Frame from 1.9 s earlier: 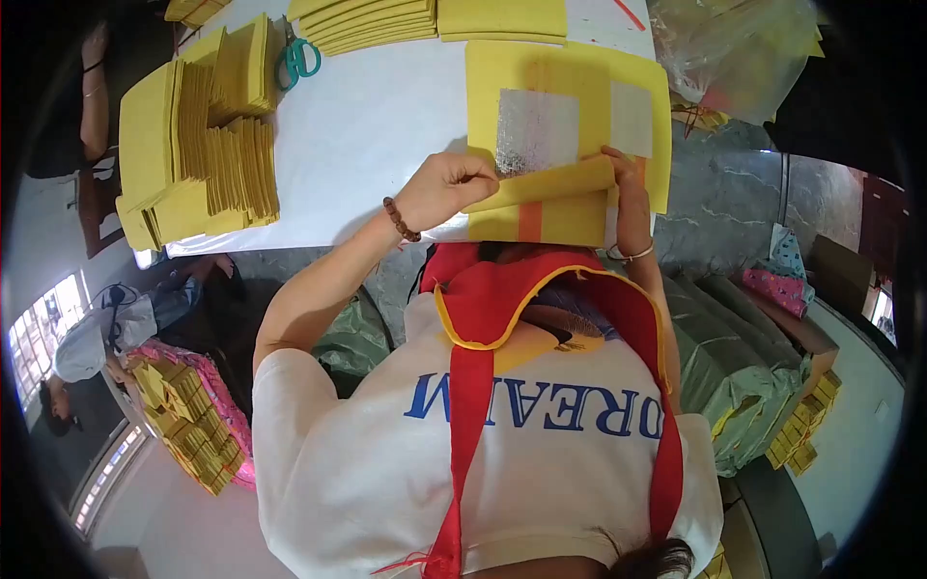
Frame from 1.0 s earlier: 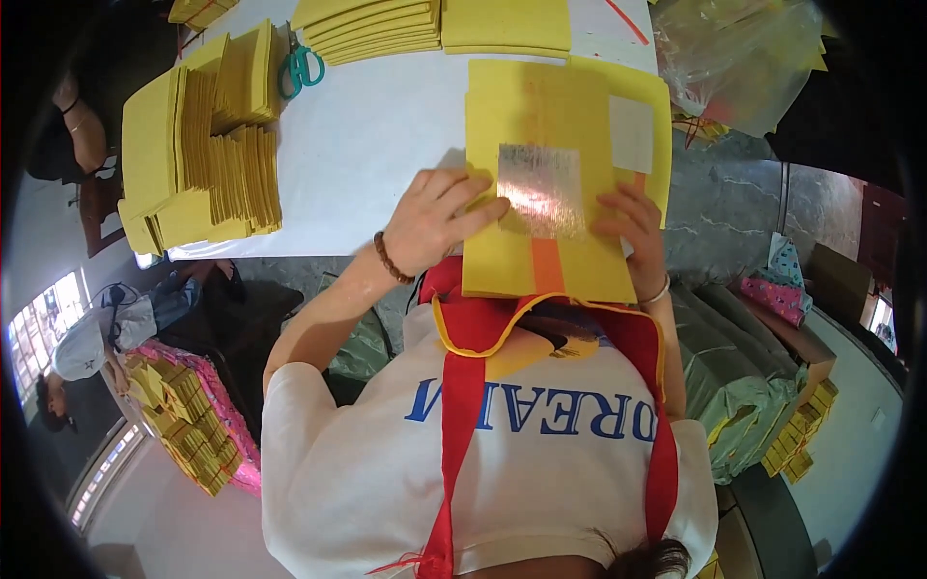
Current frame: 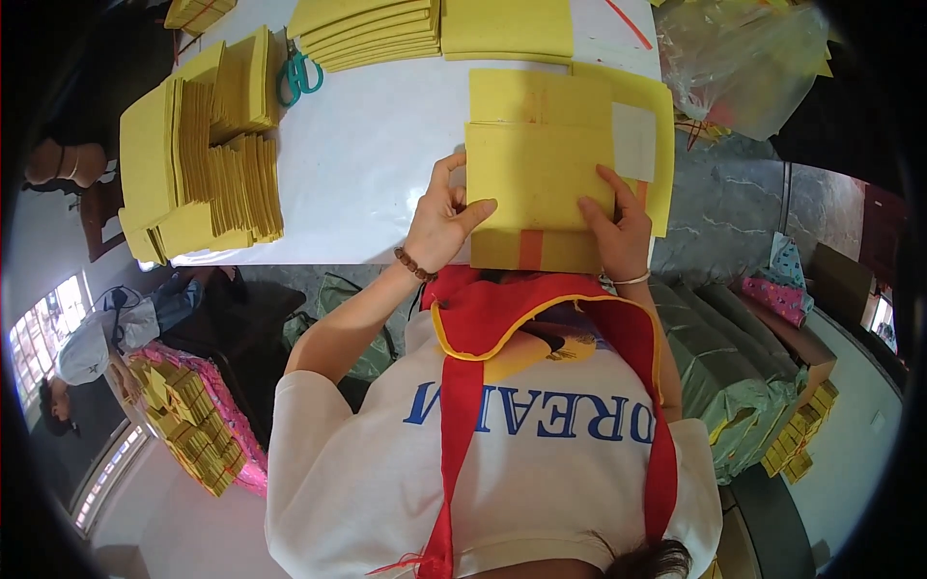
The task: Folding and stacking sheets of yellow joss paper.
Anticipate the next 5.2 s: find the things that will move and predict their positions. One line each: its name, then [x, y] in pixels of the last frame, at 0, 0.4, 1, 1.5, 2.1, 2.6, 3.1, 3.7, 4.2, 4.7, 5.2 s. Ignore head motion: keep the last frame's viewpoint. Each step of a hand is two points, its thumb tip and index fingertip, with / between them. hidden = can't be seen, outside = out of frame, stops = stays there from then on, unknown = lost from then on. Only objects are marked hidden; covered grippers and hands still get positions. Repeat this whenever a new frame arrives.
yellow joss paper with silver foil: [539, 175] [537, 175] [538, 175] [541, 176] [543, 171] [538, 165] [511, 6] [505, 19] stops
left hand: [491, 204]/[470, 158] [484, 200]/[462, 156] [552, 222]/[564, 173] [539, 232]/[554, 186] [547, 230]/[554, 186] [526, 210]/[551, 168] [500, 26]/outside [518, 53]/[513, 25] [523, 45]/[514, 21] [508, 257]/[538, 219] [503, 269]/[518, 246]
right hand: [582, 202]/[596, 170] [582, 194]/[595, 165] [580, 215]/[604, 180] [543, 254]/[564, 203] [567, 217]/[577, 173] [589, 239]/[623, 186] [566, 246]/[572, 209] unknown

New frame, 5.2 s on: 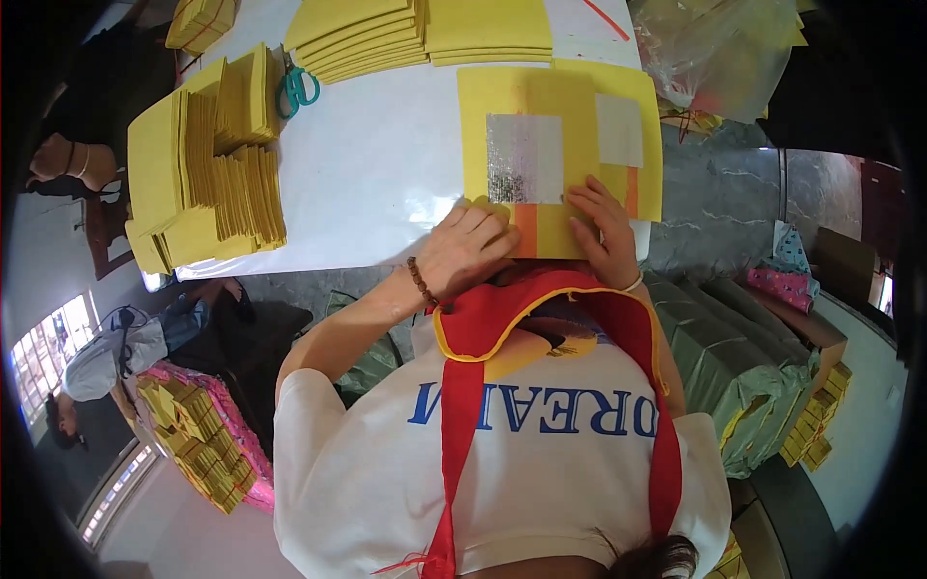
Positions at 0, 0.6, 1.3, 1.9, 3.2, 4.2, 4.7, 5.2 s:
yellow joss paper with silver foil: [529, 161] [529, 155] [527, 154] [530, 156] [524, 171] [521, 170] [519, 170] outside
left hand: [502, 261]/[514, 236] [503, 228]/[501, 224] [497, 220]/[498, 222] [467, 204]/[493, 181] [467, 169]/[465, 174] [535, 212]/[543, 165] [515, 206]/[529, 173] [480, 23]/outside
right hand: [574, 224]/[569, 198] [612, 224]/[582, 191] [598, 231]/[580, 189] [584, 221]/[586, 200] [572, 188]/[577, 165] [536, 217]/[551, 167] [575, 201]/[571, 160] [591, 197]/[583, 172]

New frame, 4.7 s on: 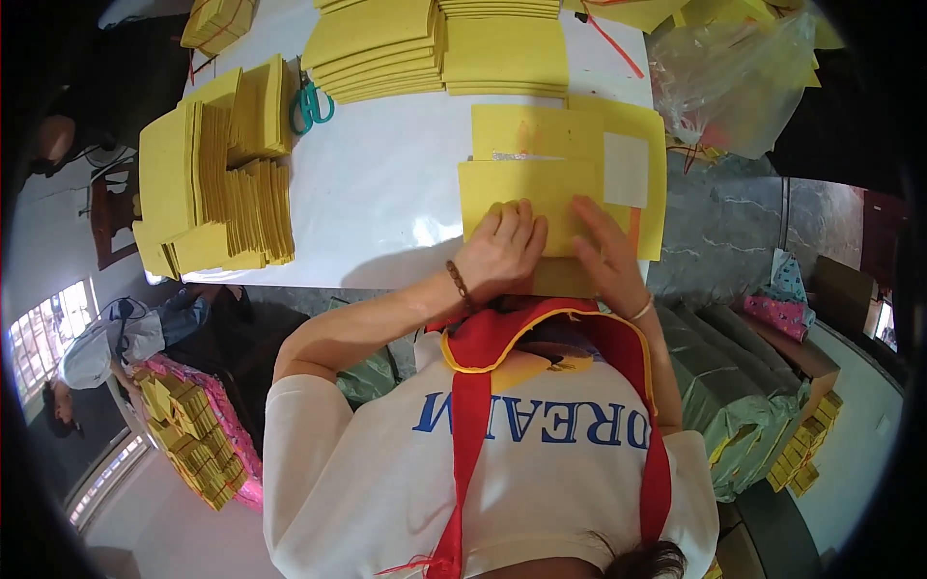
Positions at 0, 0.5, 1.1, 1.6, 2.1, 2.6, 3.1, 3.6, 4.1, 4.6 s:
yellow joss paper with silver foil: [527, 208] [519, 34] [506, 48] [507, 46] [506, 65] stops
left hand: [520, 243]/[536, 212] [500, 56]/[526, 30] [490, 84]/[516, 53] [495, 77]/[511, 48] [488, 267]/[509, 240] [490, 223]/[465, 189] [501, 295]/[518, 266] [501, 291]/[516, 266] [507, 284]/[512, 274] [503, 265]/[504, 260]
right hand: [578, 243]/[578, 201] [593, 238]/[588, 213] [583, 239]/[586, 213] [584, 238]/[587, 214] [596, 240]/[598, 216] [594, 239]/[600, 211] [582, 258]/[581, 235] [576, 267]/[572, 250] [584, 263]/[577, 245] [587, 270]/[582, 242]

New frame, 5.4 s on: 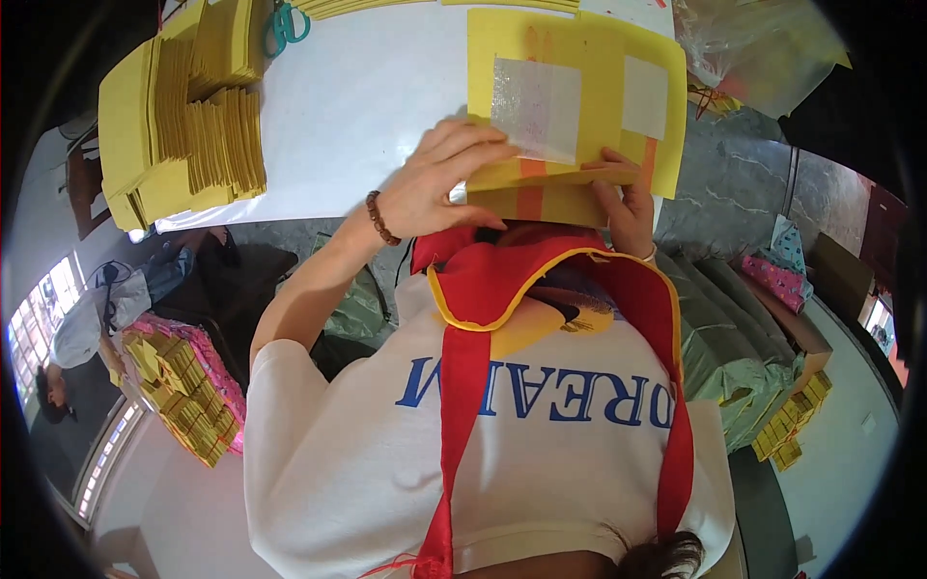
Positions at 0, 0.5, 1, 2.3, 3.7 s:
yellow joss paper with silver foil: [542, 113] [541, 129] [543, 115] [537, 107] outside
left hand: [488, 192]/[508, 158] [479, 182]/[503, 157] [486, 120]/[484, 116] [560, 157]/[567, 95] [506, 2]/outside
right hand: [592, 185]/[592, 168] [598, 195]/[602, 168] [594, 140]/[603, 114] [586, 124]/[598, 105] [649, 148]/[654, 124]

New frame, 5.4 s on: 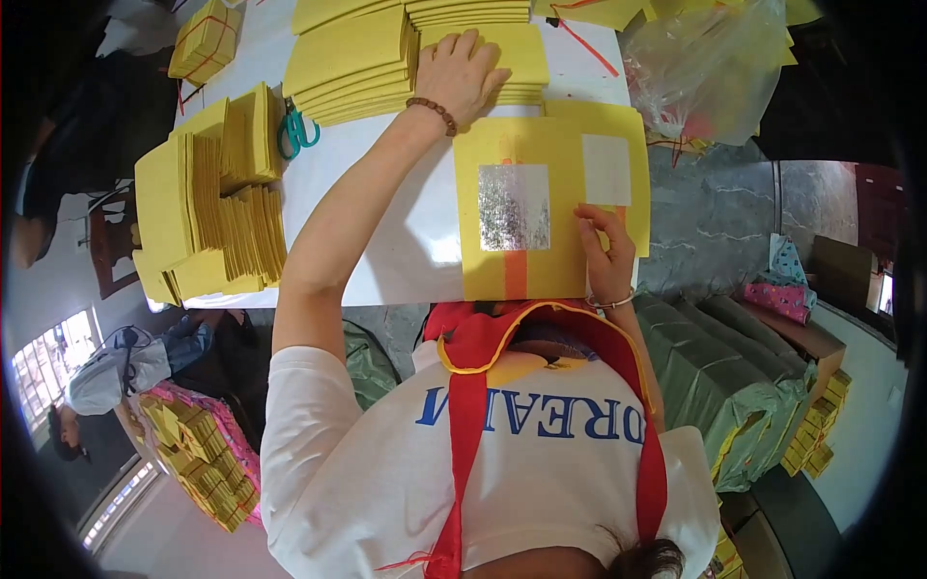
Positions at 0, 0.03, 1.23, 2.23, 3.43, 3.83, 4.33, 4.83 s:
left hand: [502, 75]/[490, 53] [503, 77]/[492, 54] [492, 271]/[491, 264] [469, 249]/[481, 219] [475, 230]/[469, 236] [471, 225]/[457, 203] [536, 247]/[544, 199] [526, 248]/[526, 196]
right hand: [584, 225]/[582, 211] [585, 226]/[583, 211] [598, 233]/[570, 233] [580, 241]/[576, 225] [569, 210]/[573, 187] [566, 209]/[571, 186] [568, 221]/[574, 191] [543, 238]/[546, 195]

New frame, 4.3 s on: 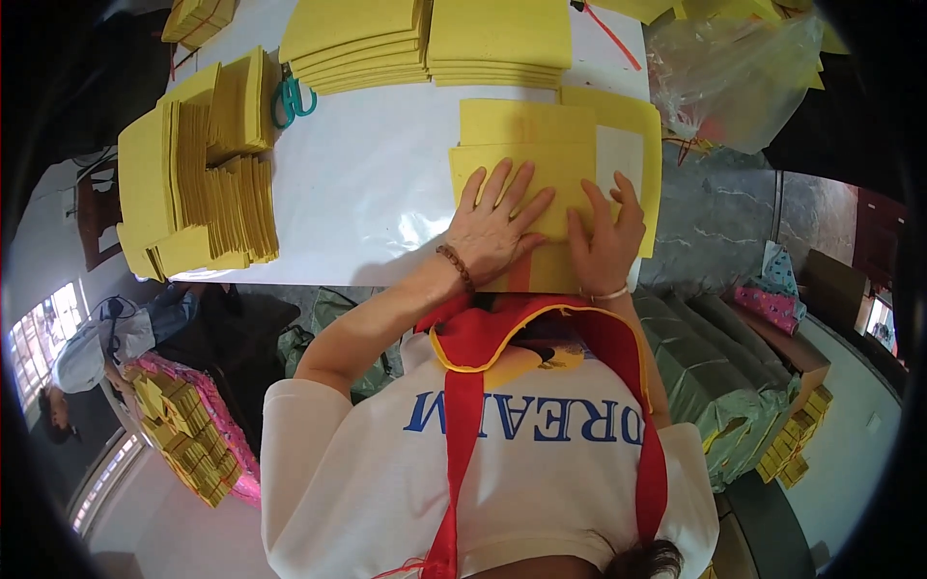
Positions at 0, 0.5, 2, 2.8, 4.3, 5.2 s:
yellow joss paper with silver foil: [523, 194] [523, 195] [503, 38] [506, 30] [506, 30] hidden
left hand: [538, 239]/[552, 190] [527, 240]/[533, 187] [494, 80]/[502, 34] [474, 93]/[455, 58] [487, 283]/[503, 261] [480, 241]/[482, 242]
right hand: [574, 217]/[585, 187] [546, 230]/[553, 186] [575, 226]/[572, 210] [596, 217]/[604, 189] [572, 237]/[571, 226] [587, 241]/[575, 223]

